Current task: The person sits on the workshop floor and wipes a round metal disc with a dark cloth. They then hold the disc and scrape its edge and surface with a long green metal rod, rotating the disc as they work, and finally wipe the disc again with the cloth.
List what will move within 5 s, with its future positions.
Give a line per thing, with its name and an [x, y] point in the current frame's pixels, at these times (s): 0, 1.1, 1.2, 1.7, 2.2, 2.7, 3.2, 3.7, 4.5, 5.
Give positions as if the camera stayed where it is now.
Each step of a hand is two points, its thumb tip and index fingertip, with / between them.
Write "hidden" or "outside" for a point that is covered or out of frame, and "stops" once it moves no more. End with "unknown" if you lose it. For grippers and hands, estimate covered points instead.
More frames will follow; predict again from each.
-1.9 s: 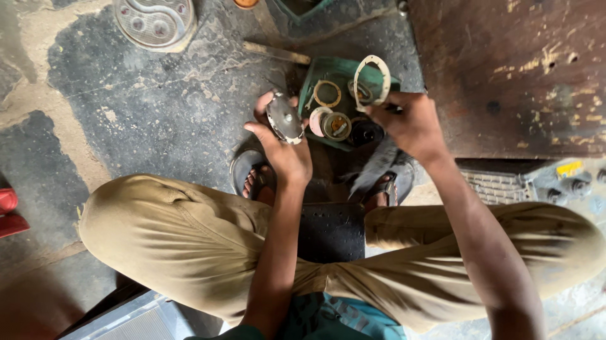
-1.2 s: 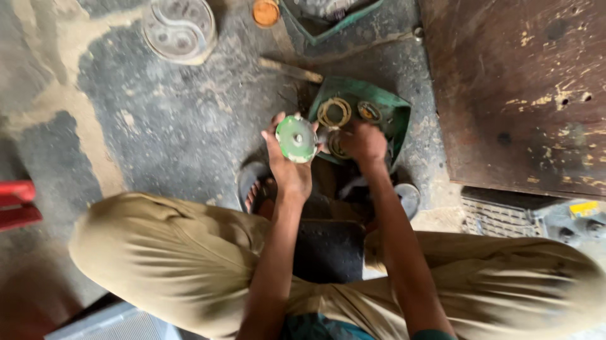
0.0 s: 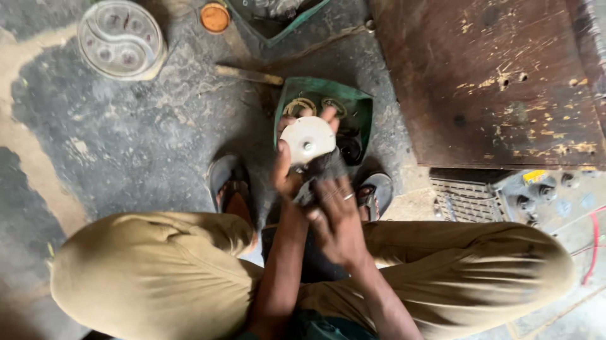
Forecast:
round metal disc: [308, 142] [343, 156] [340, 157] [328, 156] [303, 148] [309, 147] [295, 210] hidden hidden [145, 251]
dark cloth: [324, 175] [366, 162] [367, 160] [362, 158] [332, 156] [337, 156] [309, 148] [334, 189] stops
long green metal blade: hidden outside outside outside outside outside outside outside [123, 6] outside
left hand: [284, 147]/[306, 118] [324, 155]/[328, 144] [323, 153]/[325, 140] [307, 147]/[321, 133] [285, 139]/[299, 126] [291, 137]/[303, 126] [271, 206]/[283, 175] [152, 233]/[159, 197] [111, 180]/[122, 158] [94, 246]/[119, 180]
right hand: [318, 206]/[325, 174] [349, 166]/[365, 155] [353, 159]/[360, 151] [359, 152]/[363, 155] [325, 157]/[330, 157] [333, 158]/[335, 157] [315, 142]/[313, 138] [150, 47]/[154, 44] [140, 4]/[143, 7] [245, 33]/[244, 22]

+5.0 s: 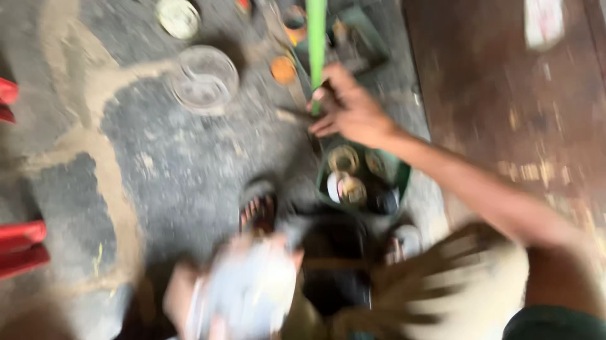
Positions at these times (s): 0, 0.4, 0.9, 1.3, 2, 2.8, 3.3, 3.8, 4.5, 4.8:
round metal disc: [246, 293] [327, 202] [351, 196] [349, 192] [353, 198] [355, 200] [354, 201] [350, 199] stops
long green metal blade: [317, 47] [468, 138] [436, 162] [434, 164] [445, 161] [452, 162] [449, 165] [439, 164] [473, 173] [431, 171]
left hand: [213, 283]/[228, 225] [290, 179]/[325, 155] [323, 180]/[353, 168] [325, 176]/[354, 167] [325, 179]/[352, 172] [330, 183]/[360, 173] [330, 183]/[359, 174] [326, 181]/[355, 174] [321, 182]/[350, 172] [318, 182]/[348, 170]
right hand: [318, 98]/[319, 89] [395, 197]/[396, 184] [388, 192]/[391, 190] [385, 191]/[389, 189] [390, 194]/[388, 195] [395, 194]/[398, 190] [391, 198]/[395, 193] [386, 198]/[389, 195] [402, 199]/[404, 198] [378, 204]/[382, 201]

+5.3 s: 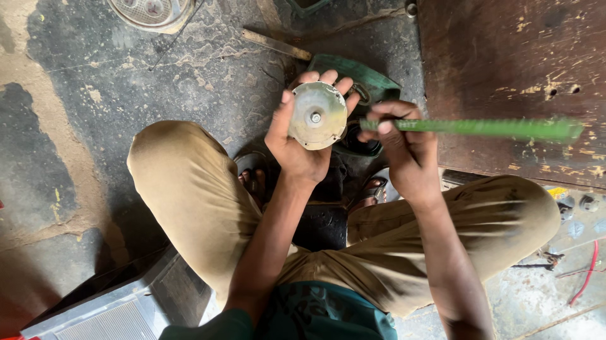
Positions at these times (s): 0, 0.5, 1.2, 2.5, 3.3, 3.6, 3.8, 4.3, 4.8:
round metal disc: [316, 116] [321, 119] [321, 124] [314, 126] [313, 128] [316, 133] [310, 130] [314, 131] [317, 132]
long green metal blade: [469, 127] [462, 94] [459, 101] [440, 106] [449, 114] [454, 111] [482, 114] [460, 118] [467, 109]
left hand: [283, 97]/[316, 77] [283, 98]/[323, 80] [289, 101]/[327, 89] [276, 101]/[315, 90] [272, 115]/[312, 103] [271, 119]/[312, 110] [266, 118]/[308, 108] [272, 117]/[314, 107] [273, 113]/[319, 105]
right hand: [383, 122]/[375, 113] [374, 121]/[369, 114] [368, 127]/[367, 122] [350, 138]/[345, 135] [364, 135]/[363, 127] [363, 130]/[361, 124] [379, 133]/[377, 127] [364, 136]/[363, 126] [364, 130]/[365, 125]

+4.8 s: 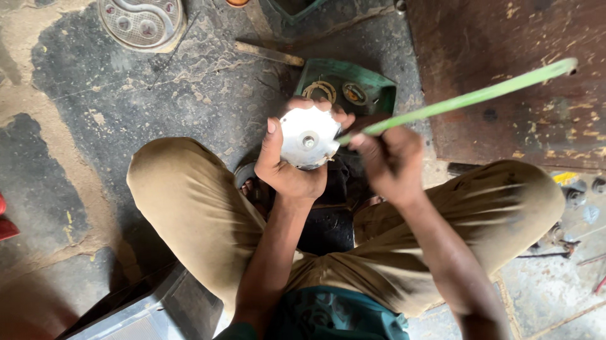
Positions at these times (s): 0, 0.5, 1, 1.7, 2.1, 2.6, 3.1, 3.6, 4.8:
round metal disc: [309, 138] [309, 136] [310, 135] [305, 133] [294, 133] [299, 133] [301, 131] [300, 130] [294, 129]
long green metal blade: [456, 102] [454, 99] [444, 93] [450, 99] [481, 96] [458, 100] [455, 94] [441, 107] [456, 103]
left hand: [264, 123]/[309, 111] [267, 116]/[311, 101] [270, 113]/[314, 98] [258, 112]/[299, 99] [245, 116]/[284, 100] [253, 120]/[293, 109] [255, 110]/[295, 98] [253, 111]/[293, 98] [248, 111]/[284, 99]
right hand: [356, 132]/[358, 127] [360, 128]/[360, 130] [358, 130]/[360, 130] [355, 134]/[360, 138] [373, 129]/[369, 134] [357, 133]/[357, 132] [349, 132]/[347, 136] [343, 138]/[345, 133] [345, 140]/[351, 138]

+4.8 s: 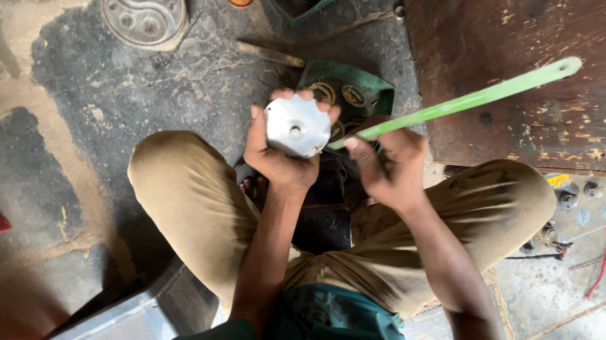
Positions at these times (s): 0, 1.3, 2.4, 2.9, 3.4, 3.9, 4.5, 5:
long green metal blade: [454, 105] [451, 114] [405, 110] [425, 120] [439, 112] [436, 110] [435, 112] [423, 119]
left hand: [252, 108]/[288, 97] [250, 105]/[285, 95] [246, 105]/[284, 92] [240, 110]/[283, 100] [239, 112]/[279, 99] [240, 110]/[283, 100] [249, 116]/[296, 104] [248, 114]/[295, 99]
right hand: [346, 139]/[351, 138] [338, 139]/[347, 142] [335, 144]/[341, 145] [340, 141]/[349, 145] [344, 139]/[350, 144] [344, 141]/[350, 143] [347, 136]/[346, 140] [345, 139]/[344, 142]

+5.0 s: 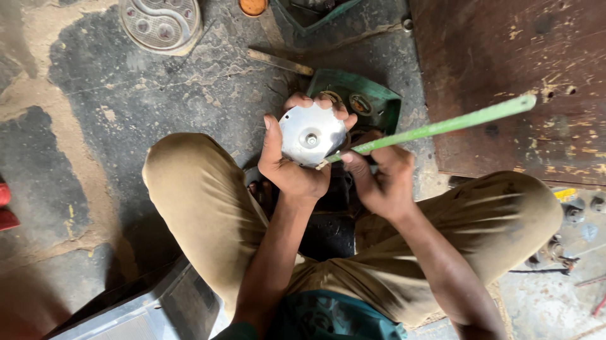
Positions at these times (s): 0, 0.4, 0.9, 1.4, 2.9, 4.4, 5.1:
round metal disc: [312, 135] [312, 137] [312, 136] [313, 137] [312, 133] [321, 124] [293, 124]
long green metal blade: [431, 129] [455, 118] [450, 128] [443, 128] [417, 133] outside hidden
left hand: [260, 119]/[307, 106] [263, 120]/[308, 113] [259, 119]/[306, 110] [264, 122]/[308, 114] [263, 117]/[307, 105] [312, 97]/[321, 93] [262, 116]/[280, 104]
right hand: [353, 146]/[352, 150] [349, 148]/[348, 151] [349, 150]/[354, 155] [351, 149]/[357, 150] [342, 152]/[347, 152] outside outside

